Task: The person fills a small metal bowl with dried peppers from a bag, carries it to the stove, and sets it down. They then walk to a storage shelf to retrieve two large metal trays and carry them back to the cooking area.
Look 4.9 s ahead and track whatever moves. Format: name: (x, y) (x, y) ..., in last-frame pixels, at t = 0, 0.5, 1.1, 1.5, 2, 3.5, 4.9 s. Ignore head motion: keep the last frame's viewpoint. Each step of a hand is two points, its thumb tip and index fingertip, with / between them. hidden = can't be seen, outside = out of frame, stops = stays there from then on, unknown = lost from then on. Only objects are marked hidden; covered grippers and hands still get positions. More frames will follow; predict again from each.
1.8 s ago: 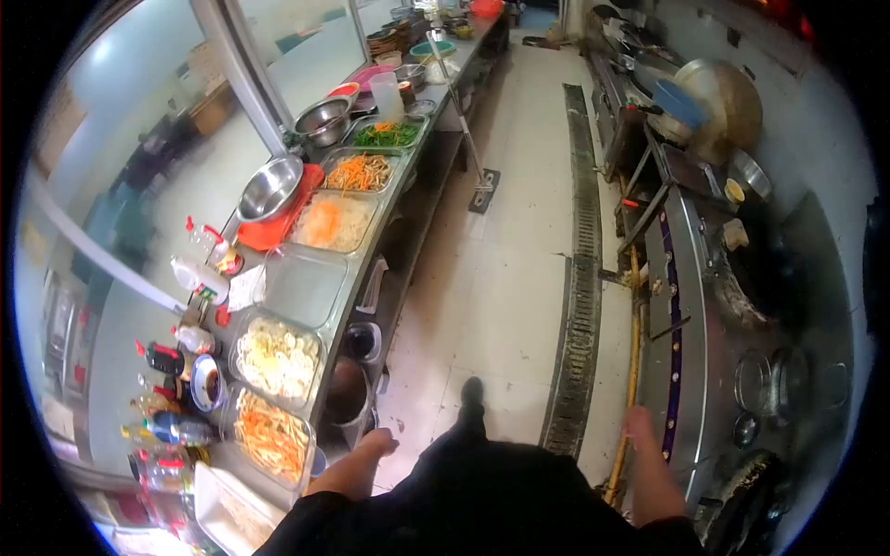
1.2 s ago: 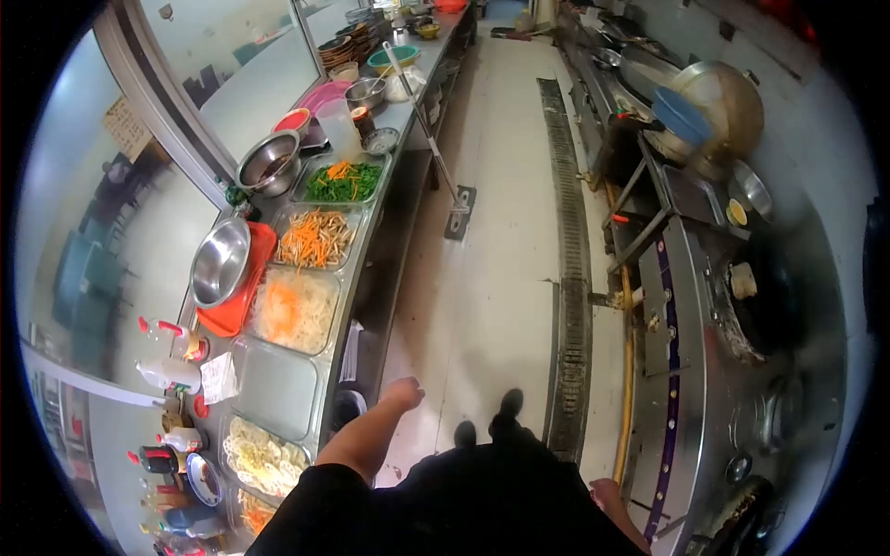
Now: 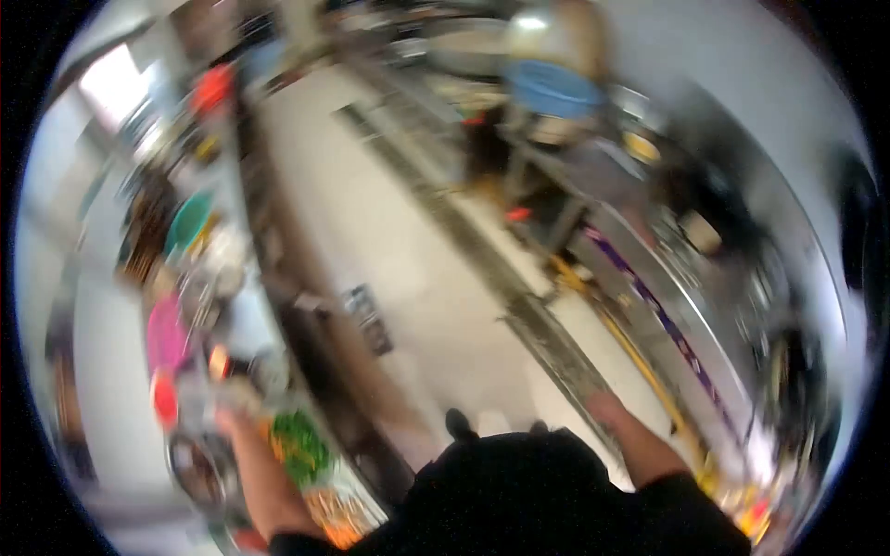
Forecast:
translucent plastic measuring jug: (203, 406) (343, 383) (572, 312) (610, 322) (646, 297) (623, 315) outside
long-handled steel ladle: (765, 367) (765, 367) (765, 367) (765, 367) (759, 369) (760, 315) hidden
left hand: (229, 399)/(226, 391) (271, 318)/(260, 303) (570, 332)/(559, 334) (604, 331)/(597, 329) (642, 312)/(638, 312) (623, 329)/(618, 329) outside
right hand: (588, 407)/(591, 404) (595, 429)/(598, 428) (693, 447)/(691, 450) (725, 424)/(729, 425) (744, 427)/(748, 427) (746, 371)/(746, 373) outside

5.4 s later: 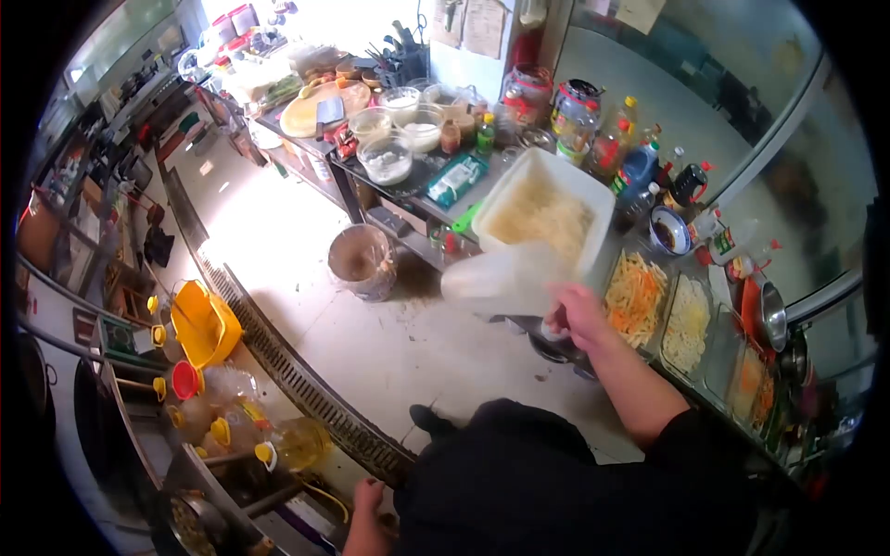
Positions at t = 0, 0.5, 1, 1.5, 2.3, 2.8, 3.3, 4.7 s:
translucent plastic measuring jug: (503, 279) (482, 151) (495, 148) stops
left hand: (382, 483)/(374, 481) (318, 393)/(315, 395) (264, 329)/(261, 332) (221, 260)/(220, 261) (341, 210)/(341, 209) (349, 215)/(348, 214) (345, 214)/(344, 215) (329, 212)/(330, 213)
right hand: (559, 289)/(552, 298) (505, 151)/(500, 158) (520, 172)/(520, 185) (372, 188)/(376, 192) (378, 402)/(370, 406) (374, 358)/(366, 365) (395, 310)/(391, 319) (352, 253)/(348, 261)

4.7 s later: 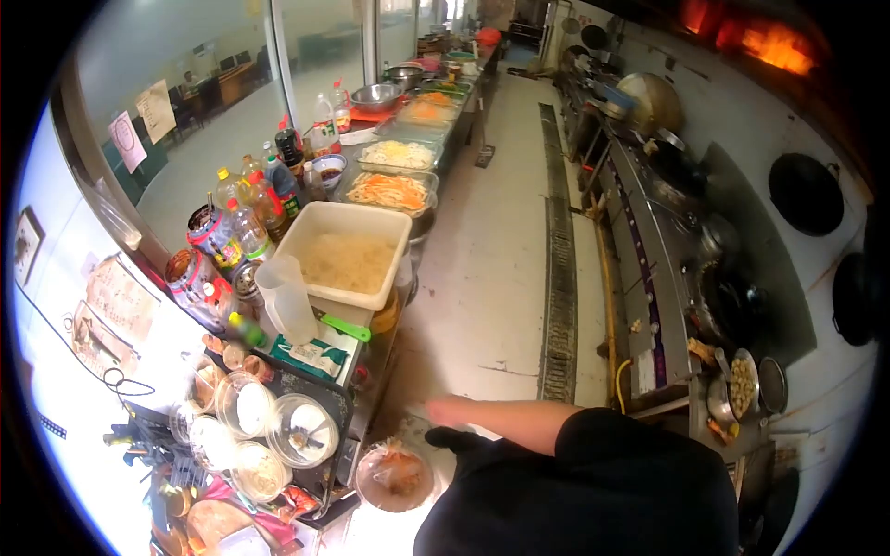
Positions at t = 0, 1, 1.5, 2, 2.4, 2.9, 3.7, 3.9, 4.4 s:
left hand: (384, 499)/(383, 499) (452, 345)/(449, 348) (461, 217)/(453, 221) (490, 141)/(485, 146) (485, 123)/(481, 126) (502, 89)/(499, 91) (515, 58)/(513, 59) (514, 67)/(514, 68) (519, 63)/(519, 64)
right hand: (437, 421)/(446, 422) (565, 291)/(568, 298) (590, 232)/(592, 232) (573, 174)/(572, 175) (565, 135)/(565, 136) (560, 113)/(560, 115) (550, 74)/(550, 76) (553, 69)/(553, 71) (561, 61)/(561, 62)

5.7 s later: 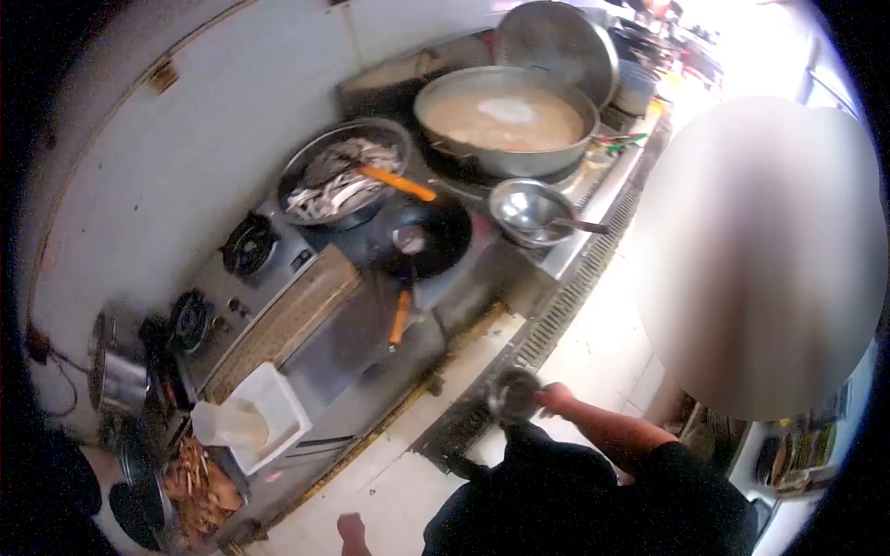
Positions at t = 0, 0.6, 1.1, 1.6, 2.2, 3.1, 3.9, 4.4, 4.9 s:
small shiny steel bowl: (513, 395) (711, 381) (780, 331) (809, 348) (825, 300) (814, 269) (783, 183) (777, 204) (760, 180)
left hand: (364, 520)/(360, 519) (571, 385)/(562, 384) (648, 292)/(641, 289) (721, 229)/(717, 228) (730, 224)/(725, 222) (680, 175)/(676, 175) (695, 129)/(691, 129) (712, 114)/(709, 113) (711, 115)/(709, 115)
right hand: (533, 399)/(536, 406) (711, 390)/(705, 399) (778, 348)/(774, 347) (806, 357)/(802, 359) (826, 308)/(824, 309) (818, 276)/(818, 278) (786, 187)/(786, 188) (773, 201)/(771, 203) (754, 175)/(754, 180)

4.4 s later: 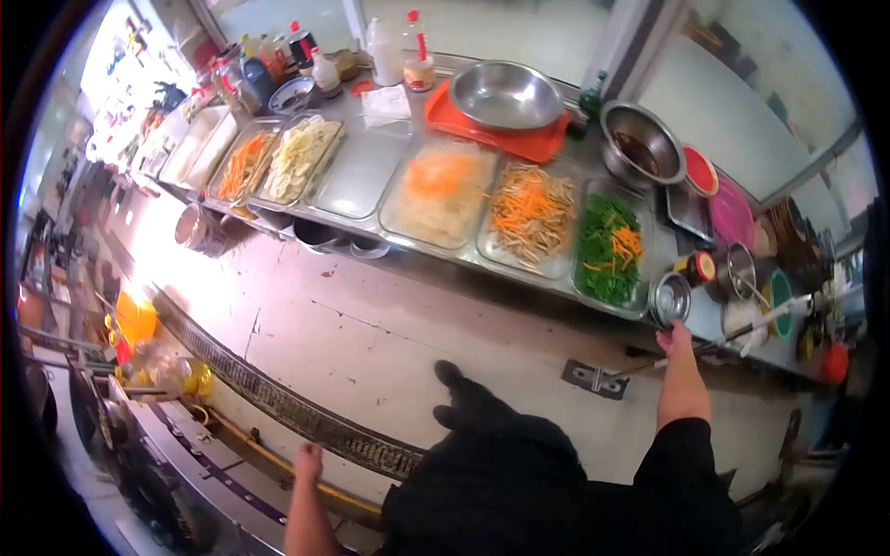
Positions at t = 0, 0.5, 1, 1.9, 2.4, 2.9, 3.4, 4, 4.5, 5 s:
small shiny steel bowl: (670, 299) (644, 365) (284, 269) (127, 229) (123, 172) (141, 145) (100, 152) (100, 157) (102, 155) (105, 147)
left hand: (321, 450)/(316, 449) (298, 424)/(296, 425) (205, 366)/(207, 369) (138, 331)/(141, 334) (103, 278)/(104, 280) (101, 257)/(102, 261) (92, 176)/(95, 175) (97, 158)/(99, 157) (99, 155)/(102, 155) (102, 147)/(106, 148)
right hand: (675, 320)/(670, 321) (623, 380)/(630, 376) (287, 278)/(293, 276) (129, 222)/(131, 221) (123, 173)/(126, 170) (139, 140)/(142, 140) (100, 146)/(101, 147) (131, 124)/(132, 125) (138, 128)/(139, 127) (122, 116)/(123, 116)

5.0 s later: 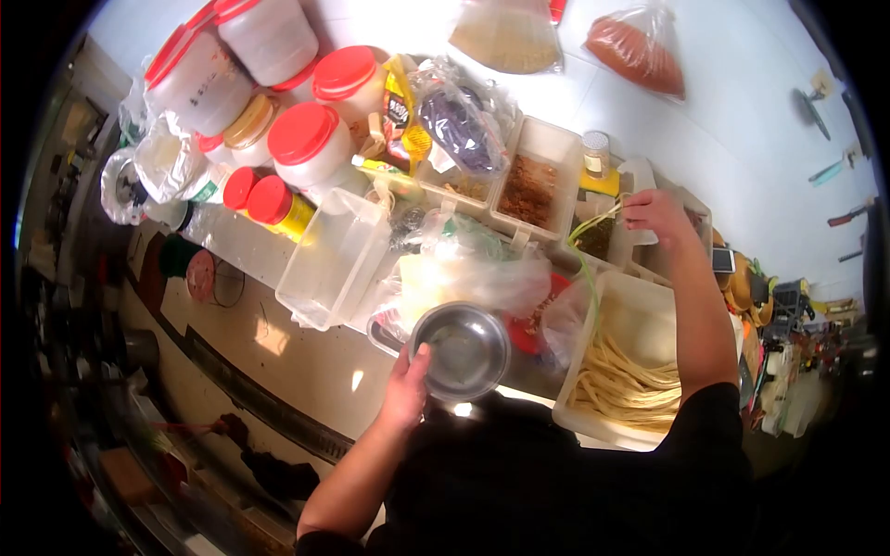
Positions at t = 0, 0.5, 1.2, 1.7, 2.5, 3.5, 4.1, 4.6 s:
small shiny steel bowl: (460, 352) (411, 376) (252, 419) (216, 381) (261, 318) (254, 305) (257, 307) (265, 329)
white plastic scoop container: (638, 199) (539, 276) hidden hidden hidden hidden hidden hidden
clear plastic bag of dried peppers: hidden hidden hidden hidden (304, 289) (275, 303) (296, 298) (295, 299)
left hand: (420, 349)/(425, 338) (367, 370)/(390, 358) (233, 417)/(249, 411) (200, 381)/(213, 379) (249, 316)/(257, 316) (242, 304)/(250, 303) (245, 306)/(253, 305) (258, 319)/(266, 321)
right hand: (624, 214)/(624, 210) (413, 394)/(402, 380) (243, 434)/(238, 427) (249, 352)/(254, 350) (309, 298)/(311, 297) (276, 317)/(279, 295) (290, 300)/(292, 286) (297, 302)/(297, 298)

